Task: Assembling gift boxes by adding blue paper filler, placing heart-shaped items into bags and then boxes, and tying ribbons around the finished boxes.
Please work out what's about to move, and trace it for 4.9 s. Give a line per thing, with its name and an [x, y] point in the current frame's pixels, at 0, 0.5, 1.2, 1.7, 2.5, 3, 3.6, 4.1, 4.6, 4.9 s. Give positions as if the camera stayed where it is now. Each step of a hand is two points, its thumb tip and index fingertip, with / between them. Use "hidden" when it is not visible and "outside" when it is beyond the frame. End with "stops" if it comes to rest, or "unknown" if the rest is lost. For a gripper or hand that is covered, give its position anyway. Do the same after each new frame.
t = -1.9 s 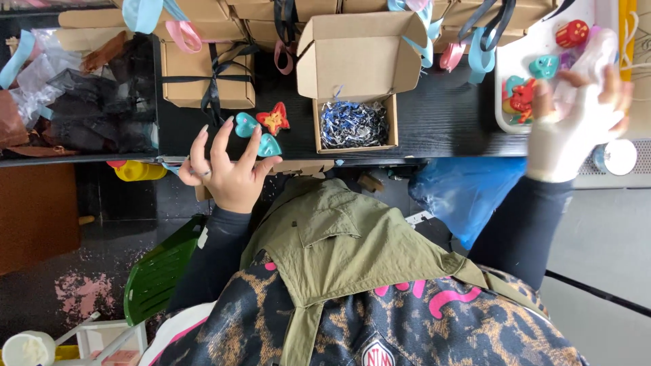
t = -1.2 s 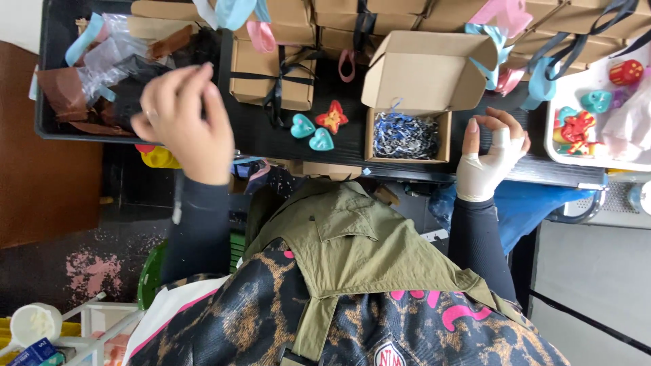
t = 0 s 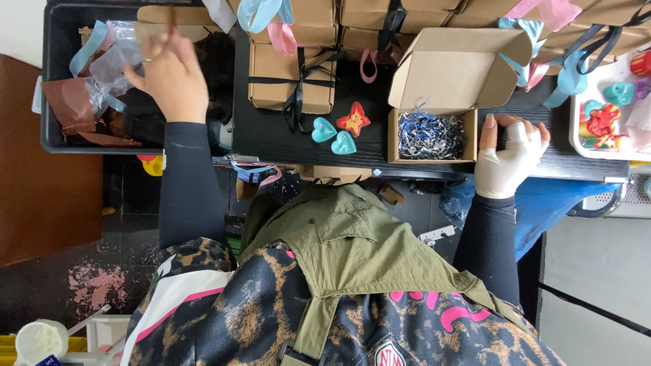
bunch of sheer white bags: [112, 69] [112, 69] hidden hidden [122, 54] [93, 40] [84, 67] [129, 38] [180, 65] [175, 40]
sheer brown drawstring bag: [69, 104] [110, 87] [134, 54] [134, 65] [192, 95] stops
sheer brown drawstring bag: [163, 37] [130, 103] [157, 89] hidden hidden hidden hidden hidden hidden [153, 105]
left hand: [185, 38]/[179, 24] [105, 78]/[77, 68] [122, 58]/[91, 31] [102, 56]/[107, 55] [118, 72]/[96, 61] [94, 40]/[90, 46] [120, 54]/[113, 41] [101, 23]/[104, 26] [169, 61]/[173, 50] [152, 51]/[154, 46]

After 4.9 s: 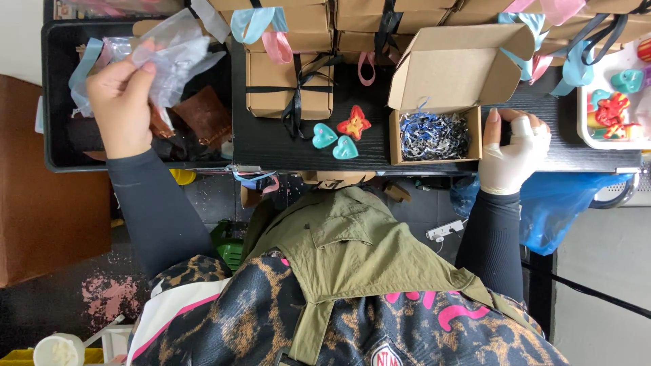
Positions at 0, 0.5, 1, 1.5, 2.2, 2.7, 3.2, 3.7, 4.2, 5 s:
sheer white drawstring bag: hidden hidden [206, 104] [190, 90] [236, 119] [250, 135] [263, 129] [305, 135] [328, 167] [362, 195]
sheer white drawstring bag: hidden hidden hidden [73, 103] [182, 127] [191, 87] [218, 100] [184, 74] [92, 81] [301, 168]
bunch of sheer white bags: [178, 56] [197, 72] [152, 64] [147, 57] [199, 79] [221, 61] [202, 70] [200, 83] [203, 73] [203, 73]
sheer brown drawstring bag: [160, 122] [184, 120] [163, 107] [157, 106] [148, 92] stops
left hand: [156, 68]/[158, 63] [162, 75]/[163, 99] [109, 59]/[97, 45] [84, 87]/[99, 98] [176, 117]/[196, 128] [188, 84]/[199, 82] [199, 91]/[219, 93] [166, 69]/[173, 80] [102, 84]/[103, 73] [319, 164]/[325, 154]
right hand: [495, 116]/[498, 122] [492, 117]/[496, 123] [493, 117]/[496, 122] [497, 117]/[496, 123] [269, 181]/[245, 145] [271, 167]/[251, 128] [276, 169]/[265, 129] [339, 157]/[318, 134] [343, 170]/[343, 155] [379, 191]/[388, 159]

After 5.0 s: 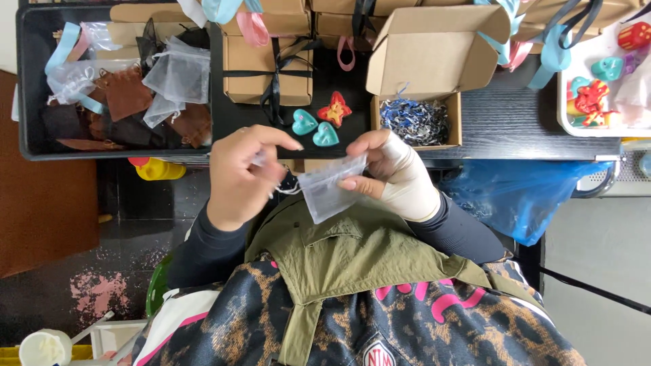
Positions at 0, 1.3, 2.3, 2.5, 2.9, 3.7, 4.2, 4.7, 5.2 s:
teal heart-shaped piece: [325, 135] [325, 135] [325, 135] [325, 135] [325, 135] [311, 112] [364, 137] [404, 161] [387, 164]
sheer white drawstring bag: [332, 188] [405, 223] [326, 187] [262, 163] [258, 158] [275, 155] [304, 154] [350, 158] [356, 165]
sheer white drawstring bag: [262, 163] hidden [300, 226] [252, 205] [253, 198] [267, 191] hidden hidden hidden
left hand: [279, 158]/[289, 148] [415, 189]/[406, 185] [335, 215]/[342, 188] [281, 181]/[278, 165] [271, 168]/[268, 154] [284, 161]/[284, 149] [314, 155]/[302, 136] [343, 170]/[341, 143] [352, 178]/[355, 150]
right hand: [349, 183]/[356, 151] [433, 226]/[435, 207] [346, 194]/[359, 172] [314, 153]/[304, 117] [324, 131]/[302, 101] [314, 138]/[305, 95] [350, 163]/[364, 117] [389, 188]/[387, 148] [363, 200]/[379, 149]

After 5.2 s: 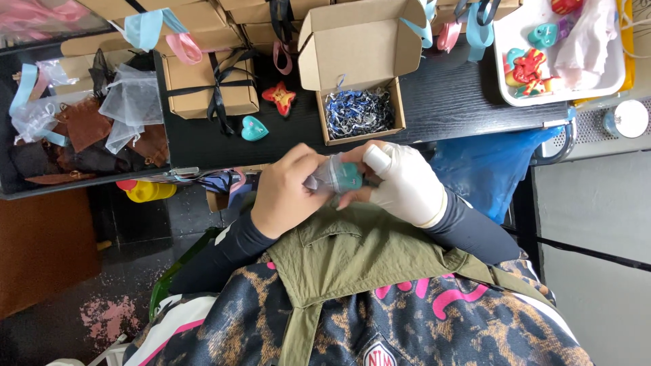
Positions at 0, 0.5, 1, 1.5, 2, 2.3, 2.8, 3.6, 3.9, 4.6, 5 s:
teal heart-shaped piece: [348, 176] [337, 170] [335, 182] [334, 199] [331, 185] [351, 181] [377, 150] [377, 115] [371, 112] [372, 103] [372, 105]
sheer white drawstring bag: [331, 175] [327, 175] [332, 179] [336, 194] [334, 187] [354, 183] [384, 143] [374, 107] [368, 105] stops
sheer white drawstring bag: hidden [325, 214] [322, 216] [313, 214] [313, 201] [321, 199] [342, 193] [322, 166] [323, 167] [241, 155] [256, 152]
left hand: [330, 187]/[327, 161] [344, 193]/[338, 167] [349, 204]/[344, 164] [335, 174]/[342, 173] [307, 140]/[322, 157] [321, 142]/[331, 161] [356, 162]/[349, 146] [339, 153]/[333, 145] [331, 157]/[336, 150] [273, 145]/[230, 126] [276, 142]/[246, 123]
right hand: [341, 208]/[349, 158] [336, 197]/[338, 154] [352, 187]/[361, 175] [363, 191]/[370, 184] [381, 194]/[395, 177] [415, 197]/[427, 190] [435, 131]/[434, 111] [369, 117]/[379, 92] [363, 115]/[373, 89] [365, 124]/[376, 96] [372, 123]/[385, 104]

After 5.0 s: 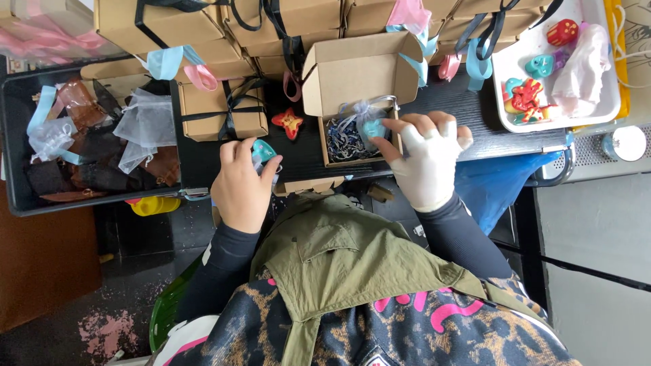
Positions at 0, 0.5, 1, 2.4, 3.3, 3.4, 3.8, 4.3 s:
teal heart-shaped piece: [262, 153] [346, 188] [392, 192] [374, 226] [399, 221] [410, 207] [371, 197] [342, 188]
sheer white drawstring bag: [260, 169] [322, 195] [331, 175] [338, 238] [354, 202] [360, 195] [346, 189] [340, 189]
left hand: [280, 159]/[252, 141] [349, 206]/[348, 164] [340, 166]/[326, 148] [339, 209]/[341, 205] [346, 220]/[349, 198] [346, 213]/[347, 193] [351, 207]/[348, 181] [358, 211]/[346, 184]
right hand: [373, 143]/[385, 125] [365, 192]/[347, 152] [392, 212]/[380, 170] [384, 248]/[358, 218] [401, 242]/[381, 217] [404, 239]/[391, 204] [364, 225]/[369, 178] [348, 224]/[349, 189]

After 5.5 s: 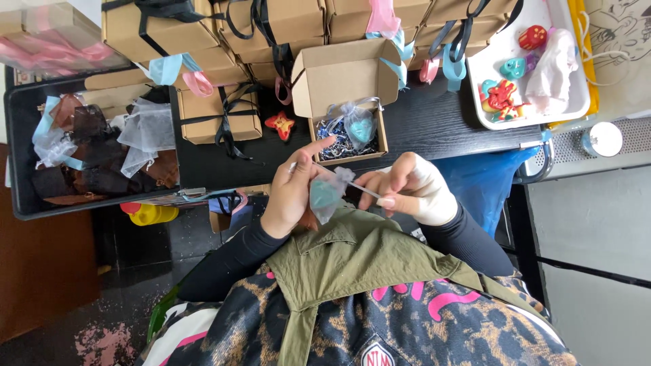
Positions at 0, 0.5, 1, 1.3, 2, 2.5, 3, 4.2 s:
teal heart-shaped piece: [322, 194] [342, 176] [343, 133] [337, 132] [336, 129] stops
red and yellow star-shaped piece: [280, 125] [280, 125] [280, 125] [280, 125] [280, 125] [283, 119] [350, 181] [351, 198]
sheer white drawstring bag: [327, 194] [342, 172] [340, 128] [333, 126] stops
left hand: [305, 154]/[333, 141] [317, 145]/[333, 131] [333, 162]/[323, 152] [326, 163]/[328, 158] [299, 141]/[280, 117] [293, 138]/[269, 114] [339, 205]/[348, 165] [299, 150]/[297, 106]
right hand: [382, 201]/[398, 186] [340, 190]/[337, 147] [340, 133]/[349, 113] [333, 132]/[339, 113] [337, 146]/[339, 121] [341, 145]/[344, 125] [370, 166]/[331, 162] [351, 225]/[341, 192]

